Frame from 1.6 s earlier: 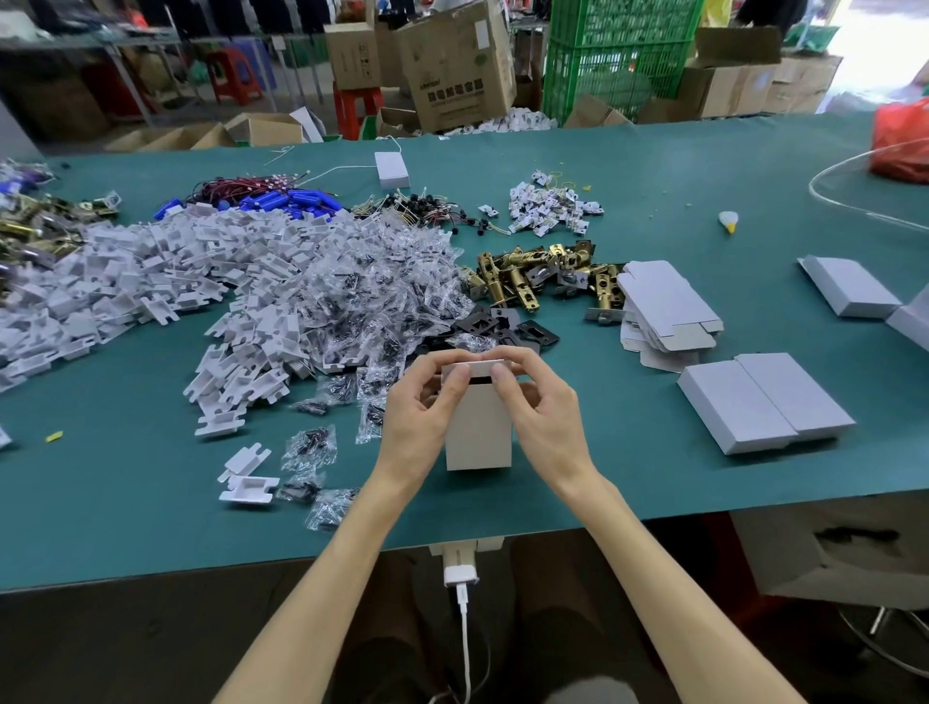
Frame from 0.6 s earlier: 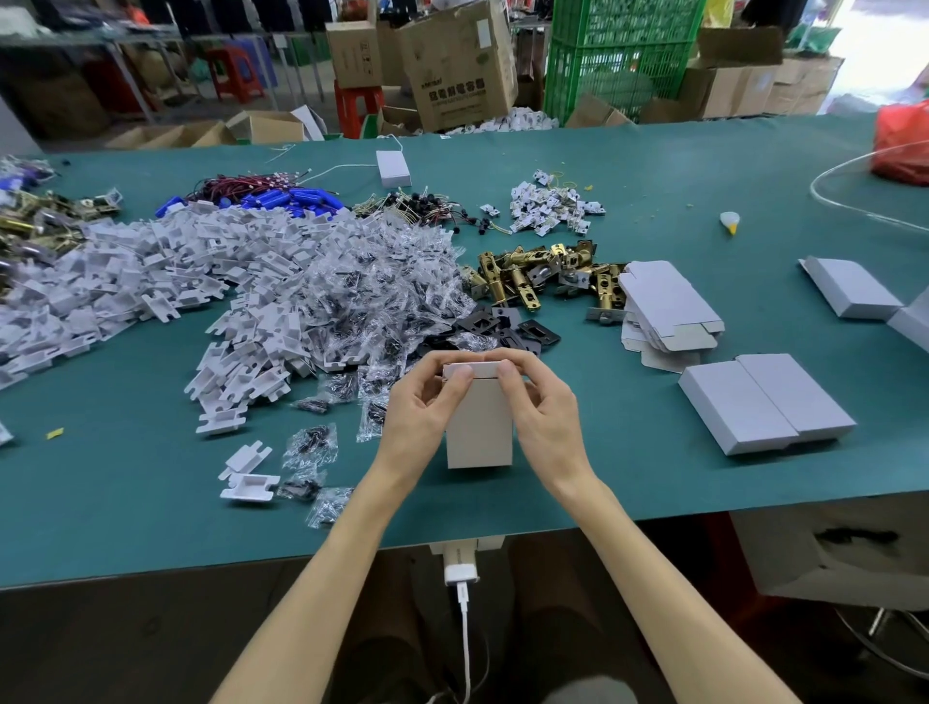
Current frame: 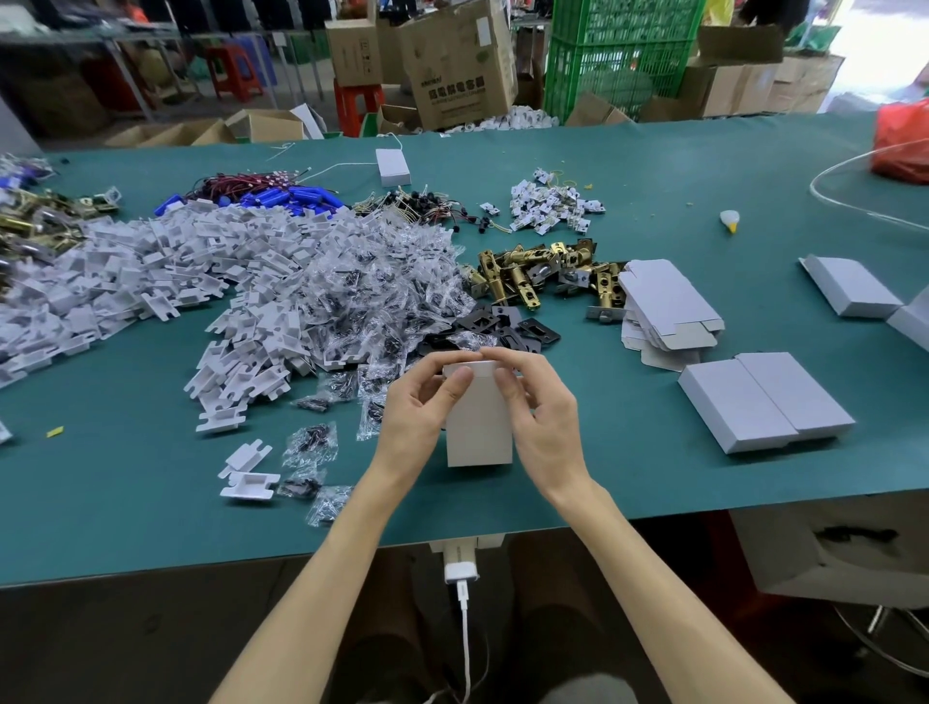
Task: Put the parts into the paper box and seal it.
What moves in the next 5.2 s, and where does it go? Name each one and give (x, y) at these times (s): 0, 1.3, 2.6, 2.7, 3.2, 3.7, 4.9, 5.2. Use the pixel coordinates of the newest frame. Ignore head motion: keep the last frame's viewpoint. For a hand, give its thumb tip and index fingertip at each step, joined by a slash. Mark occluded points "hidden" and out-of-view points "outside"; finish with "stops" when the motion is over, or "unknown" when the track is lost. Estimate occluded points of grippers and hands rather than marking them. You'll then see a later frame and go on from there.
white paper box: (479, 414) (479, 415) (479, 416) (479, 416) (481, 414) (479, 415) (532, 436) (545, 441)
left hand: (469, 368)/(479, 357) (473, 368)/(473, 356) (449, 356)/(473, 365) (450, 356)/(472, 363) (447, 360)/(475, 351) (449, 372)/(471, 356) (473, 410)/(478, 442) (467, 416)/(475, 439)
right hand: (501, 366)/(486, 348) (496, 362)/(483, 358) (500, 370)/(488, 363) (500, 369)/(489, 363) (477, 386)/(484, 353) (479, 388)/(476, 361) (443, 423)/(462, 378) (432, 422)/(464, 386)

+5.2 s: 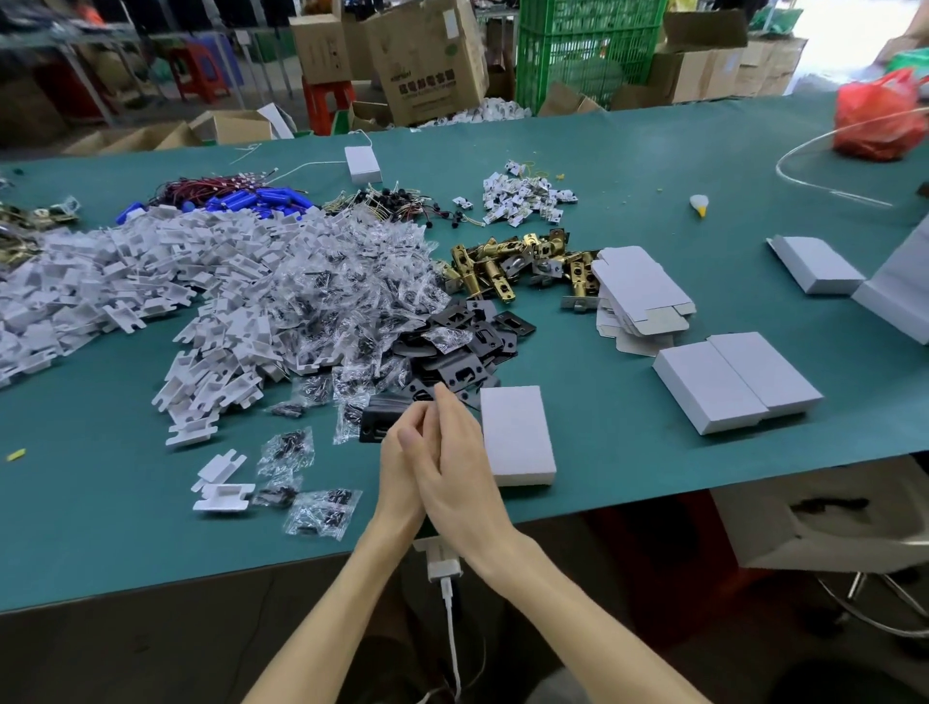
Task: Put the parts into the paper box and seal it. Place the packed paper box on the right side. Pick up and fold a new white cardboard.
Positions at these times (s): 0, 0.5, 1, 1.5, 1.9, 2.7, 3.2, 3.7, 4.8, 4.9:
white paper box: (517, 434) (575, 412) (648, 399) (660, 388) (723, 378) stops
white paper box: (710, 386) (710, 386) (710, 386) (717, 382) (778, 373) stops
white paper box: (765, 372) (765, 372) (765, 372) (768, 369) (829, 360) stops
white folding cardboard blank: (643, 286) (643, 286) (643, 286) (643, 286) (643, 286) (642, 283) (636, 287) (461, 371) (412, 399) (396, 397)
left hand: (443, 413)/(452, 435) (440, 421)/(457, 420) (440, 422)/(459, 423) (440, 423)/(461, 426) (445, 423)/(466, 426) (444, 422)/(466, 427) (444, 423)/(465, 427) (436, 404)/(453, 397) (402, 384)/(432, 393) (384, 383)/(416, 389)
right hand: (406, 421)/(438, 382) (475, 388)/(506, 364) (553, 376)/(582, 352) (565, 373)/(585, 345) (634, 363)/(637, 345) (640, 323)/(640, 333) (657, 301)/(647, 317) (529, 380)/(511, 371) (475, 401)/(450, 400) (472, 410)/(451, 399)

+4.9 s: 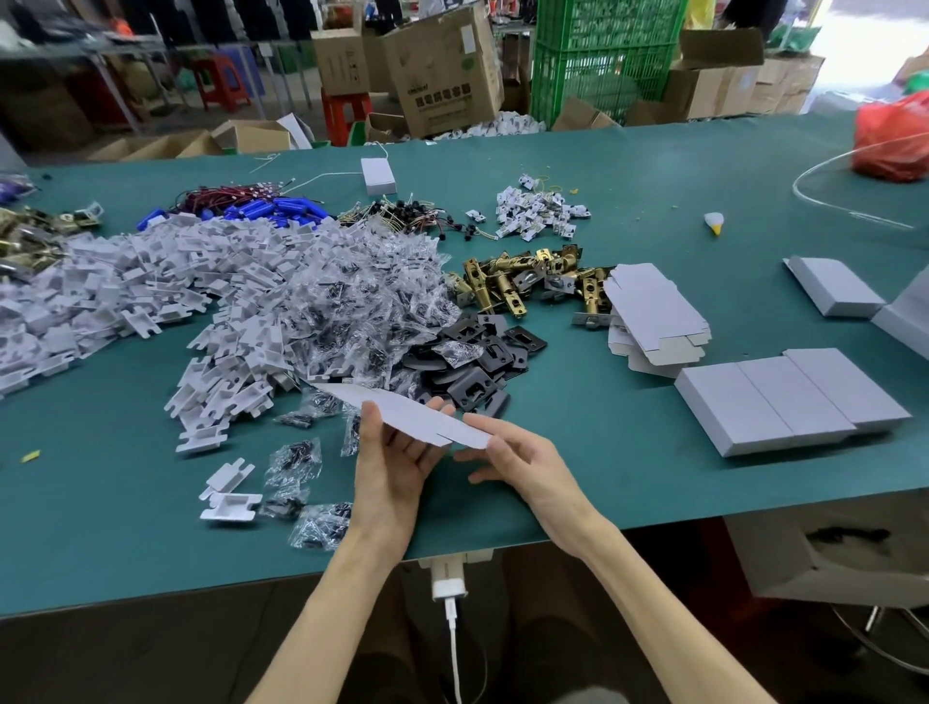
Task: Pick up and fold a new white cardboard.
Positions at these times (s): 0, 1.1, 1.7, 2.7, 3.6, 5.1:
white folding cardboard blank: (406, 414) (421, 421) (424, 422) (432, 431) (461, 443) (478, 422)
left hand: (394, 399)/(426, 404) (431, 419)/(441, 416) (434, 416)/(445, 428) (435, 417)/(419, 413) (442, 428)/(448, 423) (436, 418)/(446, 409)
right hand: (482, 429)/(460, 416) (468, 471)/(451, 429) (468, 487)/(463, 451) (461, 492)/(469, 429) (484, 432)/(483, 443) (516, 420)/(507, 419)

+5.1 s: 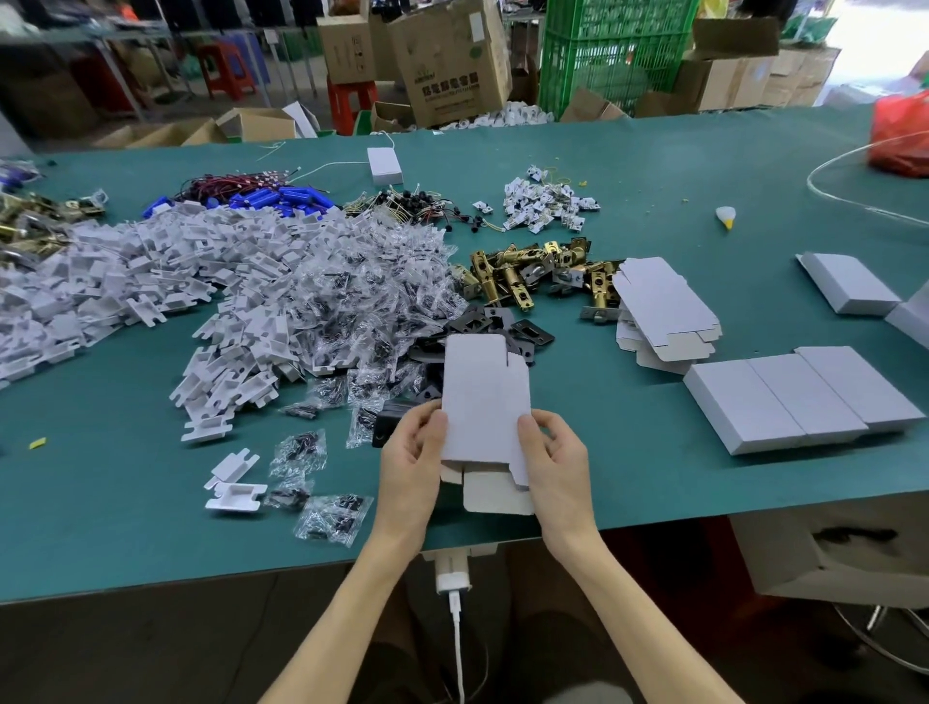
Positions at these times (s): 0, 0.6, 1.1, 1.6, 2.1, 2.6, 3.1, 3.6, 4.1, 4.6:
left hand: (442, 412)/(452, 403) (463, 409)/(445, 366) (469, 421)/(444, 370) (451, 419)/(453, 396) (461, 435)/(469, 392) (453, 421)/(461, 399) (494, 469)/(475, 387) (449, 411)/(466, 394) (455, 422)/(461, 405) (464, 434)/(463, 410)
right hand: (522, 415)/(513, 413) (519, 409)/(503, 385) (520, 408)/(498, 388) (511, 417)/(502, 385) (522, 412)/(503, 402) (502, 420)/(495, 402) (529, 408)/(512, 399) (517, 412)/(505, 405) (492, 438)/(498, 408) (493, 441)/(500, 409)

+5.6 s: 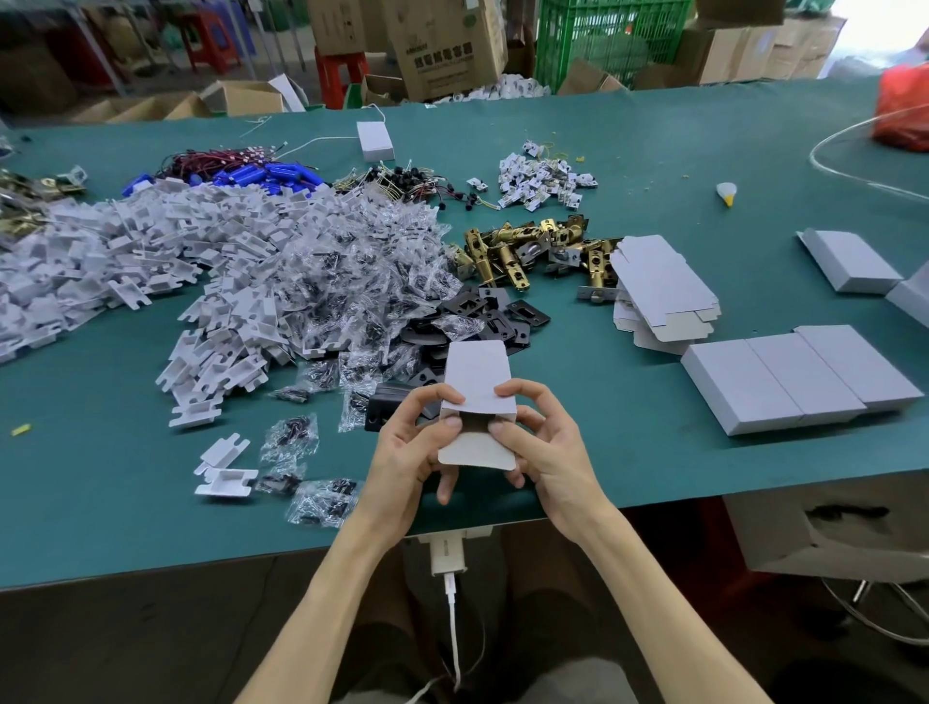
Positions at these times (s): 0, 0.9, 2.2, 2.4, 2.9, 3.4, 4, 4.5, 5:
white folding cardboard blank: (478, 390) (480, 390) (474, 386) (475, 385) (479, 386) (480, 380) (489, 376) (491, 375) (484, 371)
left hand: (458, 421)/(459, 403) (500, 458)/(466, 391) (465, 409)/(451, 397) (457, 403)/(453, 400) (447, 402)/(448, 395) (449, 412)/(444, 389) (449, 407)/(451, 393) (450, 406)/(451, 382) (455, 405)/(447, 368)
right hand: (490, 425)/(497, 396) (492, 424)/(498, 394) (509, 396)/(490, 402) (501, 406)/(492, 405) (498, 406)/(526, 364) (489, 410)/(498, 404) (492, 406)/(504, 400) (494, 407)/(502, 390) (459, 440)/(523, 346)

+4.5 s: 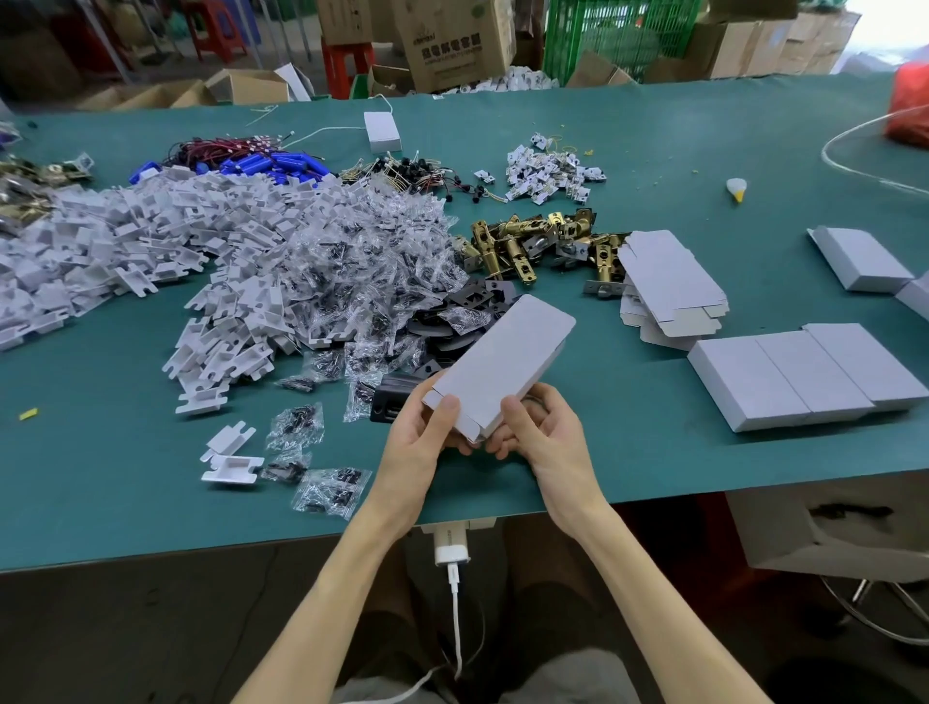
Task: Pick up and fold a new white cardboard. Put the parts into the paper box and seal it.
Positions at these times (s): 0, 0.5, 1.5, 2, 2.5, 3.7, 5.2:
white folding cardboard blank: (498, 367) (490, 363) (488, 362) (487, 364) (493, 367) (500, 389) (474, 392)
left hand: (456, 397)/(457, 374) (461, 396)/(453, 359) (463, 399)/(451, 357) (447, 392)/(452, 363) (432, 386)/(462, 373) (485, 404)/(472, 371) (464, 420)/(458, 398)
right hand: (501, 398)/(508, 382) (464, 431)/(530, 338) (463, 432)/(503, 354) (475, 420)/(498, 364) (493, 406)/(538, 349) (519, 399)/(529, 368) (332, 305)/(328, 292)

